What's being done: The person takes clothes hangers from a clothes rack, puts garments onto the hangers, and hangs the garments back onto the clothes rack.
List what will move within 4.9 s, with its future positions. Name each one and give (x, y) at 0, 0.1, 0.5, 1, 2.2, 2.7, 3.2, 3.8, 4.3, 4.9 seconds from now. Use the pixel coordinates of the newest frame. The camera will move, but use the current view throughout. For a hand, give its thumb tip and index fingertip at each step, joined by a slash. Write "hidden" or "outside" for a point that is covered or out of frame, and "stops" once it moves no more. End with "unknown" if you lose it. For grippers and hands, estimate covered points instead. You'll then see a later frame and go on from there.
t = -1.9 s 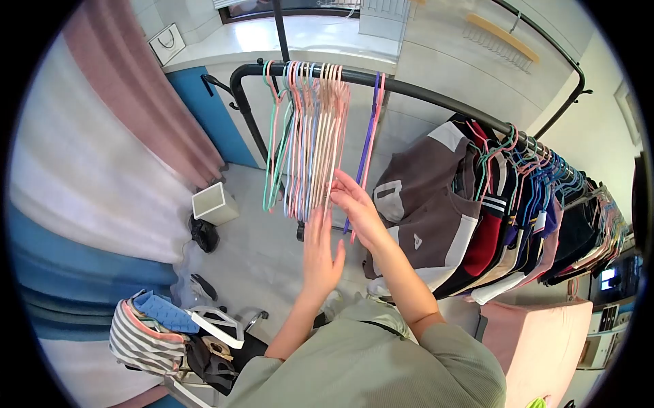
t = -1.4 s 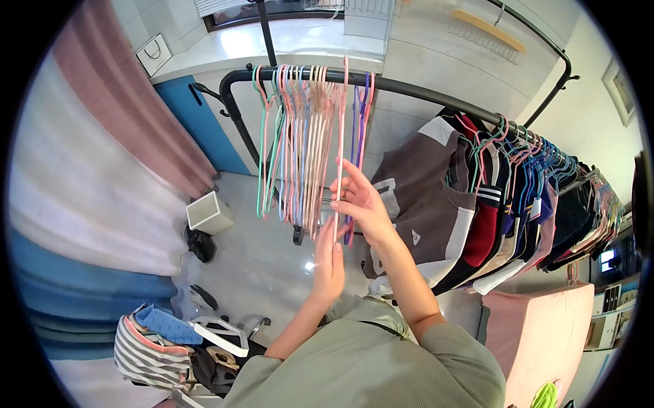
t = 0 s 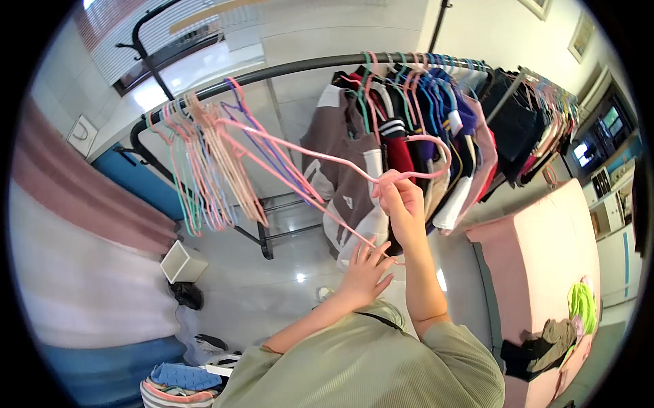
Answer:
pink clothes hanger: (332, 189) (348, 199) (462, 261) (518, 322) (537, 345) (545, 374) (561, 362) (575, 342) (572, 355) (560, 358)
left hand: (391, 276)/(394, 259) (401, 280)/(407, 265) (451, 304)/(466, 297) (502, 294)/(515, 286) (541, 323)/(547, 328) (552, 361)/(556, 367) (568, 352)/(570, 355) (578, 335)/(580, 338) (577, 348)/(578, 349) (569, 345)/(569, 346)
right hand: (385, 179)/(375, 192) (414, 186)/(400, 201) (503, 253)/(493, 262) (539, 316)/(530, 323) (547, 351)/(540, 352) (551, 379)/(545, 378) (565, 367)/(560, 366) (577, 350)/(573, 350) (572, 360)/(571, 360) (558, 360)/(558, 360)

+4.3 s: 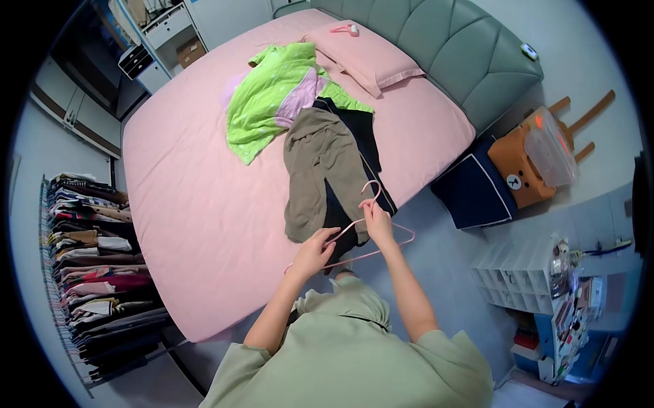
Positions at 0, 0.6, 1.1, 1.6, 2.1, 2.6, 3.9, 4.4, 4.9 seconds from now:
pink clothes hanger: (353, 240) (356, 186) (351, 191) (318, 187) (334, 202) (368, 201) (374, 268) (368, 258) (298, 276)
khaki sweatshirt: (321, 168) (321, 168) (319, 168) (302, 166) (312, 184) (326, 190) (361, 240) (340, 248) (261, 247)
left hand: (333, 244)/(338, 230) (328, 182)/(331, 173) (332, 174)/(326, 169) (291, 157)/(290, 150) (328, 185)/(335, 178) (321, 187)/(307, 166) (321, 255)/(325, 244) (281, 251)/(279, 244) (168, 250)/(154, 254)
right hand: (366, 205)/(364, 205) (359, 170)/(361, 162) (347, 173)/(352, 172) (303, 180)/(306, 177) (329, 162)/(328, 166) (358, 159)/(350, 160) (428, 250)/(424, 247) (419, 237)/(414, 233) (325, 226)/(315, 221)

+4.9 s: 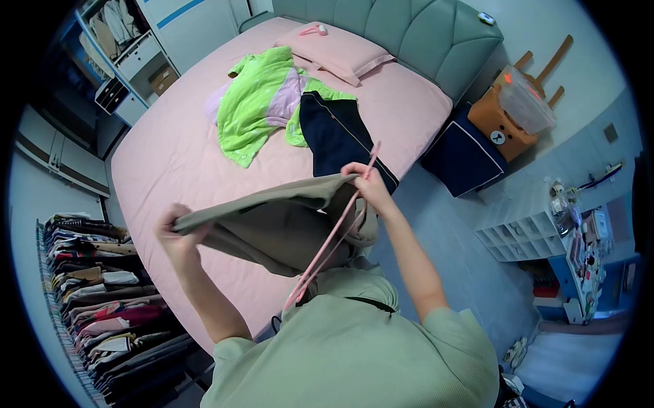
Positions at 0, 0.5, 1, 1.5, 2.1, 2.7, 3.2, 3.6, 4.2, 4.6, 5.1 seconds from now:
pink clothes hanger: (335, 235) (357, 206) (360, 198) (385, 155) (420, 141) (412, 147) (371, 141) (341, 170) (344, 179) (341, 176) (347, 188)
khaki sweatshirt: (286, 226) (307, 224) (318, 229) (315, 233) (328, 228) (326, 224) (325, 224) (322, 221) (322, 226) (327, 228) (329, 229)
left hand: (205, 220)/(189, 226) (264, 217)/(264, 222) (291, 193)/(291, 191) (309, 183)/(302, 190) (329, 189)/(324, 193) (329, 181)/(325, 187) (324, 178)/(322, 183) (312, 167)/(311, 171) (292, 178)/(295, 182) (277, 178)/(282, 180) (281, 176)/(277, 187)
right hand: (352, 181)/(342, 177) (380, 160)/(373, 153) (392, 171)/(384, 171) (422, 163)/(413, 156) (453, 174)/(448, 160) (445, 179)/(439, 167) (416, 170)/(409, 162) (389, 174)/(379, 167) (385, 175)/(376, 178) (390, 162)/(383, 169) (385, 177)/(383, 186)

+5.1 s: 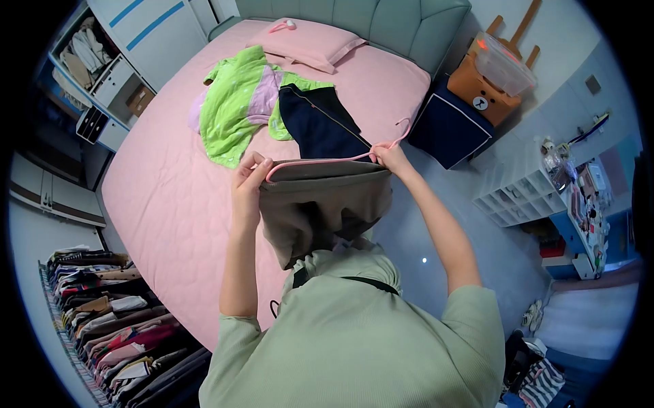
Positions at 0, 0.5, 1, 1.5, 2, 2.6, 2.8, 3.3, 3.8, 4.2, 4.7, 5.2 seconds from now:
pink clothes hanger: (337, 168) (352, 164) (338, 150) (326, 127) (301, 138) (283, 212) (287, 299) outside outside outside outside outside
khaki sweatshirt: (325, 209) (328, 208) (327, 200) (325, 176) (325, 174) (322, 224) (329, 290) outside outside outside outside outside
left hand: (268, 159)/(265, 171) (287, 167)/(281, 171) (262, 193)/(259, 188) (269, 177)/(264, 170) (274, 202)/(266, 203) (288, 297)/(287, 306) (314, 368)/(318, 377) outside outside outside outside outside
right hand: (374, 151)/(373, 160) (362, 141)/(357, 145) (359, 120)/(354, 130) (339, 106)/(327, 112) (324, 114)/(324, 115) (299, 164)/(294, 164) (299, 223)/(296, 222) (339, 397)/(332, 398) outside outside outside outside

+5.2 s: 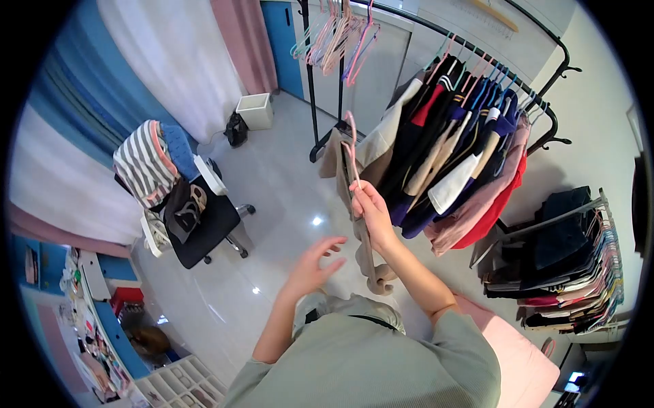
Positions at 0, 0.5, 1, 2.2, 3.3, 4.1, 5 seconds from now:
pink clothes hanger: (355, 173) (348, 116) (371, 71) (428, 57) stops
khaki sweatshirt: (356, 204) (336, 172) (353, 125) (405, 101) (391, 115) stops
pale cream clothes hanger: hidden hidden hidden hidden (337, 25) (340, 24) (360, 59)
left hand: (344, 262)/(346, 242) (316, 213)/(320, 182) (343, 148)/(347, 120) (404, 100)/(406, 81) (322, 73)/(321, 59) (323, 69)/(327, 66) (344, 67)/(349, 70)
right hand: (359, 187)/(350, 190) (332, 132)/(331, 125) (358, 77)/(358, 69) (421, 60)/(434, 55) (322, 52)/(327, 50) (329, 43)/(332, 40) (367, 102)/(368, 98)

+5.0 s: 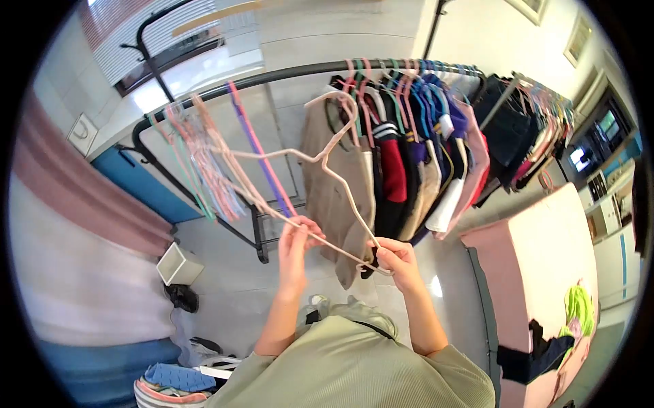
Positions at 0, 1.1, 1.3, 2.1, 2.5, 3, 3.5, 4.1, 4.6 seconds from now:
pale cream clothes hanger: (312, 199) (534, 323) (541, 325) (558, 338) (560, 377) (563, 376) (575, 360) (565, 367) (552, 366)
left hand: (302, 226)/(310, 223) (500, 285)/(509, 266) (516, 256)/(520, 250) (561, 301)/(561, 300) (566, 347)/(566, 349) (569, 353)/(569, 356) (578, 343)/(577, 345) (572, 352)/(571, 353) (561, 355)/(561, 355)
right hand: (378, 250)/(366, 241) (527, 360)/(524, 361) (529, 365)/(526, 366) (537, 376)/(534, 375) (550, 392)/(546, 390) (556, 384)/(554, 382) (566, 372)/(568, 371) (558, 372)/(558, 371) (545, 368)/(542, 373)

